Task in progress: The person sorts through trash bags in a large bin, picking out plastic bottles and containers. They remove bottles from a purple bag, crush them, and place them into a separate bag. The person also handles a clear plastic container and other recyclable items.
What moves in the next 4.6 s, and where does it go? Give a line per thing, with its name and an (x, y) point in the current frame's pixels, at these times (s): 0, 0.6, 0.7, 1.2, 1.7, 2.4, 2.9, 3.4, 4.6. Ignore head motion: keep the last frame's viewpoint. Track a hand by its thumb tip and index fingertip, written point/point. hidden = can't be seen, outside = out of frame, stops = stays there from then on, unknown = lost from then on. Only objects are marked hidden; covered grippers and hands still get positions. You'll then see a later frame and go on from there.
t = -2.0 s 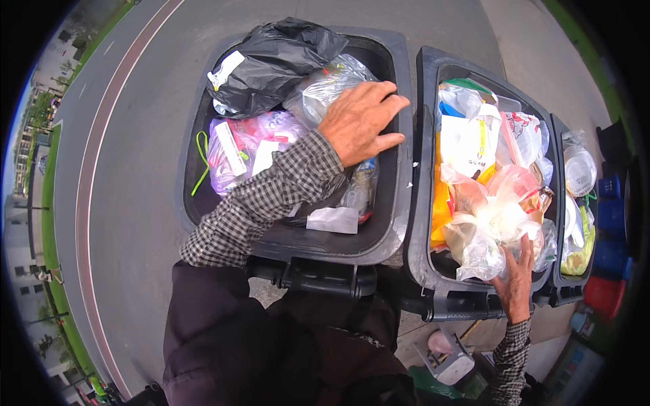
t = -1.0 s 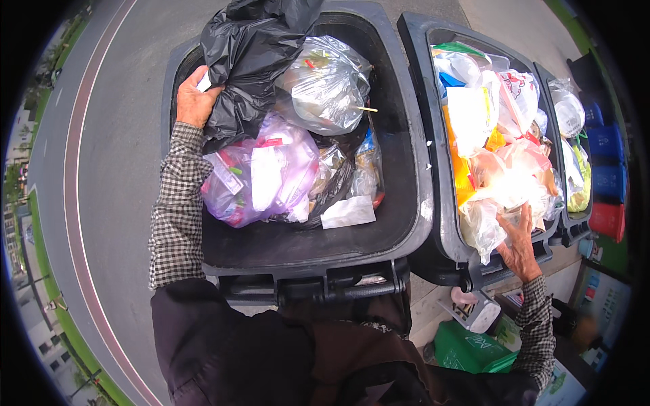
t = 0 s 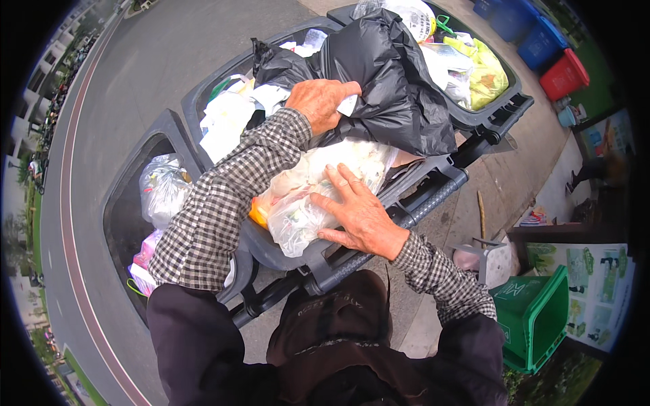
black trash bag with white label: (381, 86) (353, 90) (355, 90) (350, 96) (364, 81) (405, 80) stops
silver-gray plastic trash bag: (165, 189) (165, 189) (165, 189) (165, 189) (165, 189) (165, 189) (175, 180) (153, 181) (309, 100)
left hand: (334, 107)/(353, 93) (365, 141)/(388, 120) (368, 142)/(388, 113) (363, 147)/(351, 113) (373, 134)/(359, 113) (173, 223)/(151, 201) (166, 194)/(162, 186) (134, 186)/(131, 178) (302, 141)/(297, 113)
right hand: (323, 234)/(316, 198) (375, 110)/(389, 81) (381, 111)/(391, 84) (390, 115)/(393, 94) (363, 153)/(365, 106) (393, 156)/(389, 119) (381, 161)/(405, 127) (390, 155)/(400, 123) (375, 154)/(374, 128)

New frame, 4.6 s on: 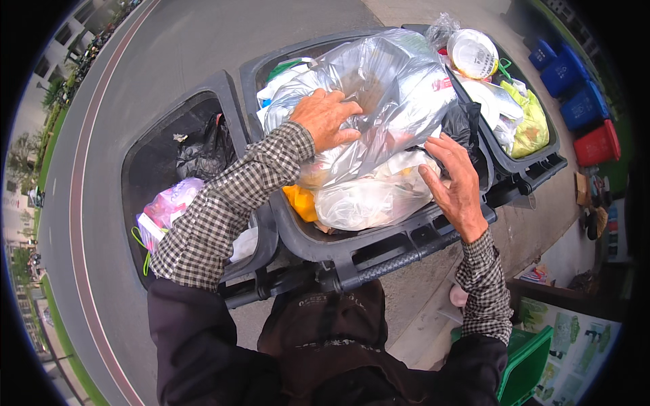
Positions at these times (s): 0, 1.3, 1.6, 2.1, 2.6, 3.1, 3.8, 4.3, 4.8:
silver-gray plastic trash bag: (371, 101) (348, 128) (349, 129) (275, 141) (275, 141) (275, 141) (275, 141) (275, 141) hidden
purple trash bag with green drawstring: (168, 211) (168, 211) (168, 211) (168, 211) (181, 228) (184, 226) (177, 217) (179, 217) (162, 181)
left hand: (354, 139)/(355, 111) (343, 187)/(336, 152) (349, 183)/(339, 153) (222, 335)/(215, 316) (179, 356)/(177, 348) (149, 310)/(149, 301) (123, 245)/(127, 240) (119, 191)/(124, 188) (135, 149)/(141, 148)
right hand: (423, 171)/(430, 146) (374, 130)/(373, 99) (377, 127)/(374, 97) (282, 159)/(281, 130) (193, 246)/(184, 206) (201, 239)/(192, 218) (180, 232)/(188, 215) (181, 231)/(188, 226) (173, 194)/(179, 197)

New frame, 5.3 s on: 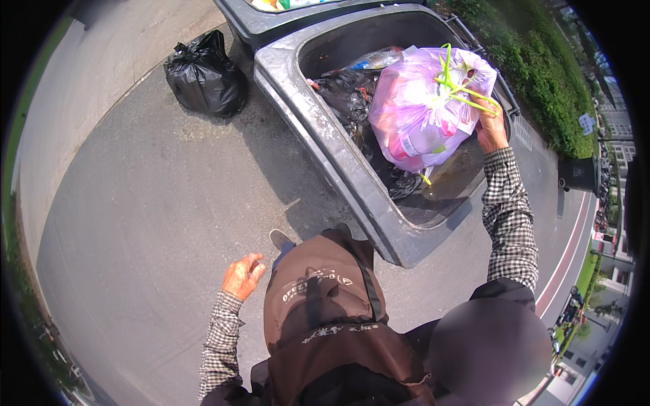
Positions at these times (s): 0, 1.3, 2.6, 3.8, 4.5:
purple trash bag with green drawstring: (429, 107) outside outside outside outside
left hand: (261, 266)/(259, 256) outside outside outside outside

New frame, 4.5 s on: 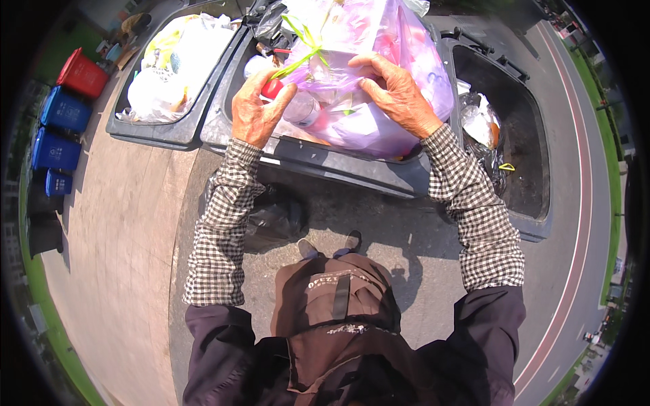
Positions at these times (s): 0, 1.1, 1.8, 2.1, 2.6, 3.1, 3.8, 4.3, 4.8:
purple trash bag with green drawstring: (371, 76) (365, 68) (365, 68) (365, 68) (365, 68) (365, 68) (371, 85) (329, 73) (320, 74)
clear bottle with red and white label: (297, 104) (304, 182) (249, 81) (230, 104) (259, 153) (398, 238) (462, 219) (448, 167) (418, 142)
left hand: (291, 87)/(281, 65) (255, 149)/(265, 157) (226, 85)/(239, 101) (220, 91)/(237, 106) (209, 123)/(228, 141) (382, 210)/(378, 207) (387, 79)/(400, 53) (323, 60)/(307, 36) (310, 55)/(292, 52)
right hand: (363, 84)/(353, 67) (340, 166)/(328, 170) (248, 90)/(233, 64) (225, 107)/(210, 85) (266, 176)/(269, 136) (409, 217)/(384, 244) (472, 208)/(449, 201) (457, 127)/(448, 135) (389, 105)/(392, 97)

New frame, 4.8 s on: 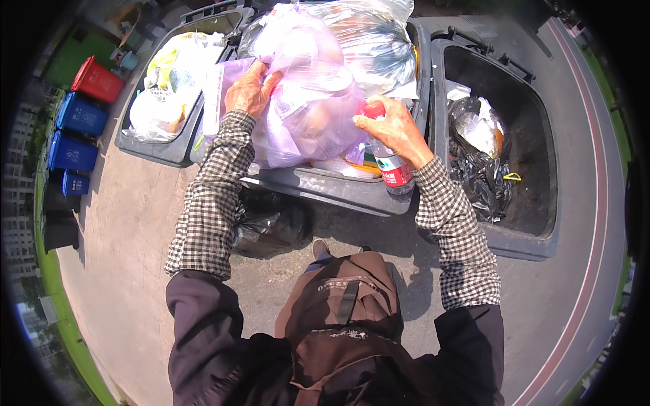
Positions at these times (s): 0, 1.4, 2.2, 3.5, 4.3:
purple trash bag with green drawstring: (295, 91) (306, 89) (317, 91) (331, 96) (354, 99)
clear bottle with red and white label: (391, 157) (395, 133) (369, 141) (426, 181) (464, 191)
clear bottle with white label and red cap: hidden hidden (374, 107) (383, 115) (444, 99)
left hand: (280, 74)/(266, 72) (294, 75)/(295, 88) (362, 96)/(361, 87) (394, 128)/(382, 111) (445, 63)/(428, 61)
right hand: (356, 121)/(363, 110) (367, 88)/(369, 94) (358, 144)/(368, 136) (407, 135)/(408, 121) (478, 105)/(436, 119)

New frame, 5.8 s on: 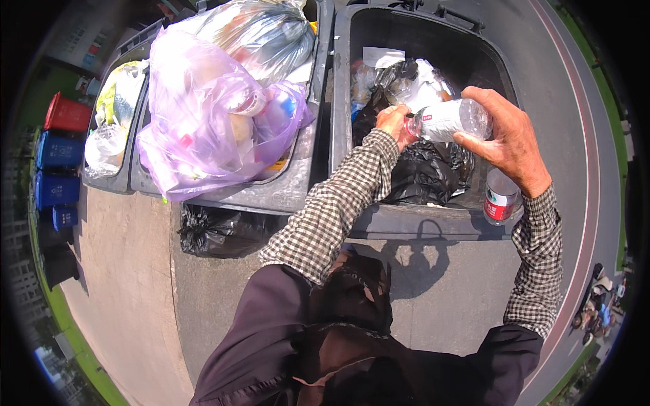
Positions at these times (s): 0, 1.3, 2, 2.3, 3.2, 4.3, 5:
clear bottle with red and white label: (501, 195) (505, 189) (483, 198) (478, 217) (425, 211) (437, 222) (431, 219)
clear bottle with white label and red cap: (449, 121) (452, 110) (449, 113) (445, 124) (374, 160) (382, 184) (379, 132)
clear bottle with white label and red cap: hidden (269, 136) (269, 136) (269, 136) (286, 134) (353, 133) (320, 116)
left hand: (406, 105)/(411, 107) (393, 101)/(398, 123) (388, 87)/(400, 111) (423, 121)/(412, 108) (282, 149)/(293, 111) (344, 159)/(350, 107) (294, 111)/(292, 104)
right hand: (461, 134)/(464, 91) (463, 121)/(469, 80) (475, 125)/(485, 91) (486, 113)/(459, 123) (403, 124)/(384, 126) (396, 138)/(390, 154) (426, 120)/(407, 118)

